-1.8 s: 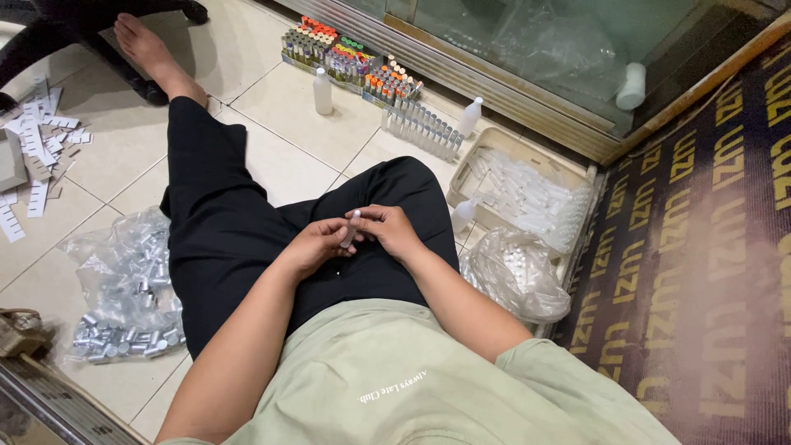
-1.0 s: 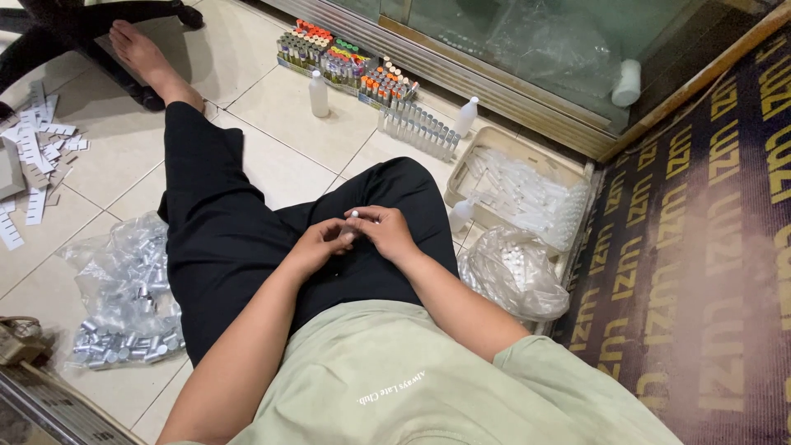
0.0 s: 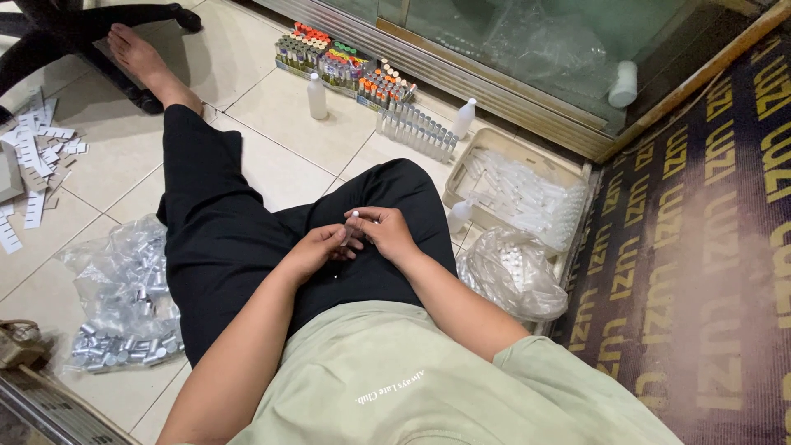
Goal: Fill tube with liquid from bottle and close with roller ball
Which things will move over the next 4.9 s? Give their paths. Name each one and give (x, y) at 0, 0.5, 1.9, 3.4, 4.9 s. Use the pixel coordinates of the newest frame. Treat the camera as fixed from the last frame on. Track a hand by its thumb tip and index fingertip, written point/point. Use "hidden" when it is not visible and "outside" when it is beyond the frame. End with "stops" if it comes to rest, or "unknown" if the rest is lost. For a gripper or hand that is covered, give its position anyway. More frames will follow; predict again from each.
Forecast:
left hand: (346, 229)/(358, 234) (350, 234)/(353, 229) (343, 225)/(352, 234) (351, 241)/(343, 230) (352, 235)/(351, 219)
right hand: (347, 219)/(347, 214) (347, 217)/(347, 211) (347, 219)/(345, 215) (342, 227)/(344, 219) (351, 212)/(362, 237)

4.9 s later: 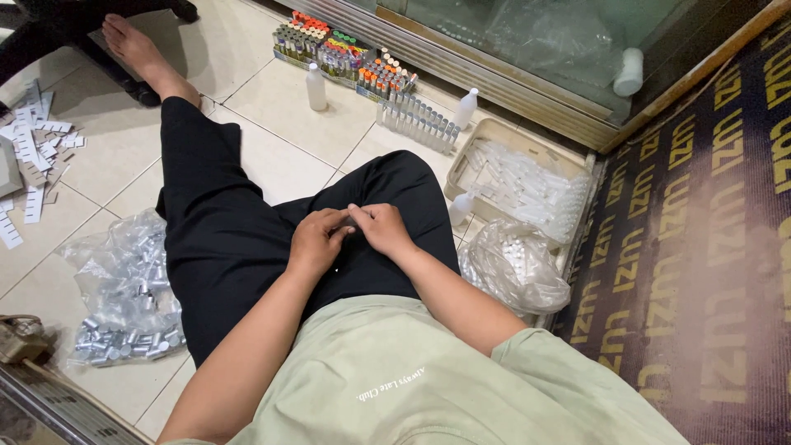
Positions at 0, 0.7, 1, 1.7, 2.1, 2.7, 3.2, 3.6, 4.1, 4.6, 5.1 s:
silver metal cap: hidden hidden (373, 213) (368, 201) (361, 206) (349, 212) stops
left hand: (352, 228)/(351, 212) (339, 215)/(339, 208) (338, 215)/(340, 209) (348, 222)/(344, 211) stops
right hand: (351, 205)/(363, 230) (367, 192)/(362, 205) (372, 199)/(365, 192) (359, 202)/(359, 196) (350, 209)/(351, 201) (354, 208)/(346, 197) (349, 208)/(351, 212) stops

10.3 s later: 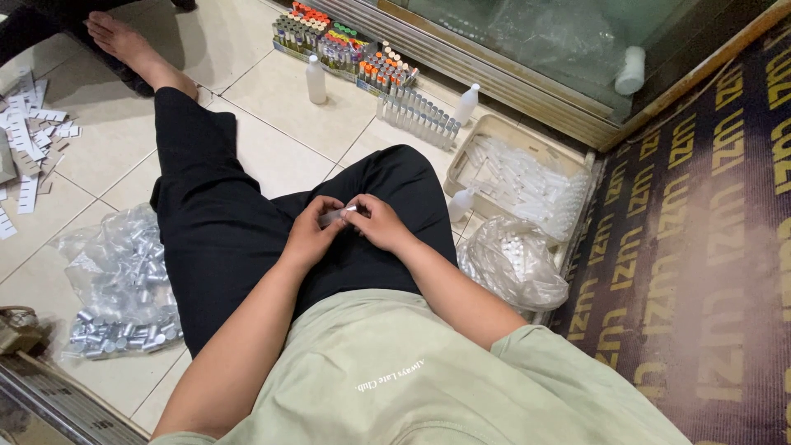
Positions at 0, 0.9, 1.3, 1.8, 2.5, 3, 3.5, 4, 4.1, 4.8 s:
clear glass tube: (332, 216) (332, 218) (345, 211) (357, 211) (357, 201) (344, 191) (336, 187) (345, 182) (357, 166) (449, 154)
silver metal cap: (351, 209) (352, 209) (367, 202) (374, 200) (373, 190) (359, 177) (354, 170) (364, 168) (377, 159) (453, 151)
left hand: (347, 220)/(344, 206) (345, 222)/(338, 206) (343, 226)/(332, 205) (344, 219)/(344, 207) (348, 209)/(349, 202) (335, 198)/(339, 195) (333, 200)/(330, 194) (340, 193)/(337, 186) (342, 191)/(338, 182) (325, 116)/(351, 135)
right hand: (345, 213)/(346, 213) (347, 214)/(349, 212) (363, 206)/(362, 204) (369, 205)/(368, 202) (368, 195)/(363, 188) (351, 177)/(349, 177) (344, 169)/(343, 171) (356, 170)/(355, 166) (370, 162)/(369, 155) (451, 154)/(450, 150)

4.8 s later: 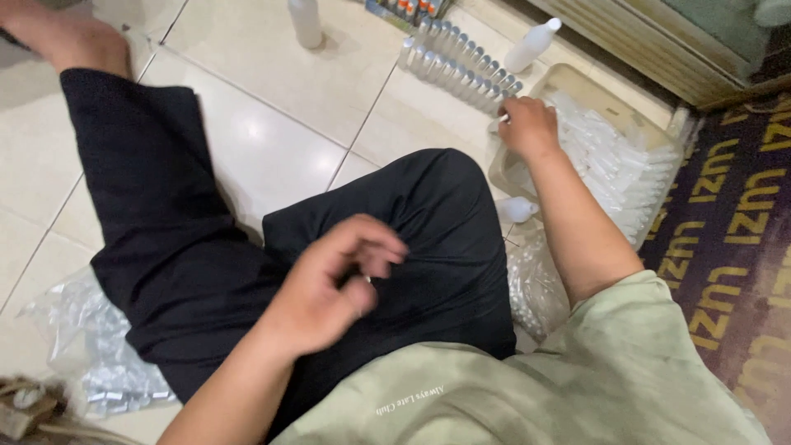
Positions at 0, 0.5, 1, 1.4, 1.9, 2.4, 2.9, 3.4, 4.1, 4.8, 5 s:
clear glass tube: hidden hidden hidden hidden hidden hidden (537, 160) (541, 155) (319, 230) (315, 262) (320, 264)
open white plastic bottle: (518, 210) (518, 210) (518, 210) (518, 210) (518, 210) (518, 210) (518, 210) (518, 210) (516, 212) (515, 214) (535, 218)
left hand: (365, 282)/(397, 245) outside/(590, 350) (543, 433)/(577, 391) (350, 201)/(355, 201) (308, 198)/(312, 183) (290, 165)/(314, 186) (312, 203)/(317, 176) (324, 188)/(324, 178) (333, 232)/(340, 219) (325, 259)/(332, 246) (332, 262)/(338, 250)
right hand: (504, 123)/(501, 115) (503, 124)/(502, 112) (523, 119)/(527, 108) (602, 118)/(595, 120) (618, 126)/(621, 161) (552, 162)/(545, 155) (549, 175)/(543, 162) (529, 177)/(549, 144) (505, 212)/(517, 210) (498, 214)/(527, 193) (512, 219)/(550, 192)

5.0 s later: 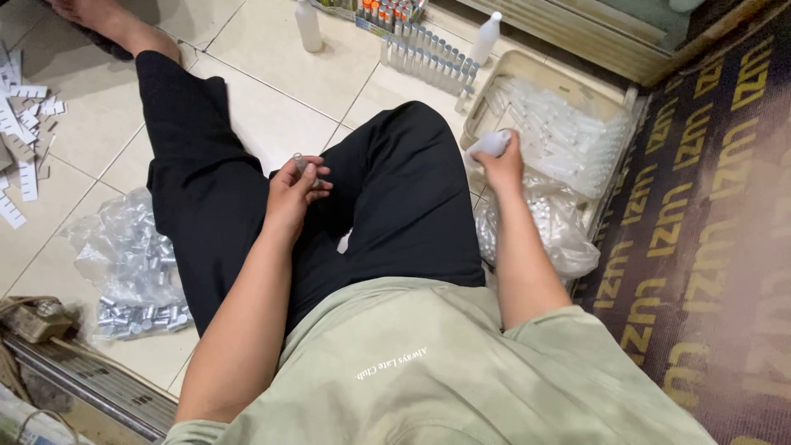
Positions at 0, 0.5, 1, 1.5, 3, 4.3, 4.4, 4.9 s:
clear glass tube: (303, 168) (335, 165) (364, 178) (358, 189) (361, 189) stops
open white plastic bottle: (488, 146) (482, 115) (422, 150) (405, 158) (411, 152) stops
left hand: (311, 164)/(318, 161) (348, 168)/(356, 162) (384, 173)/(386, 183) (376, 178)/(379, 200) stops
right hand: (472, 154)/(502, 131) (460, 133)/(486, 87) (399, 170)/(410, 106) (404, 168)/(393, 123) (417, 156)/(396, 125) (424, 157)/(397, 130) stops

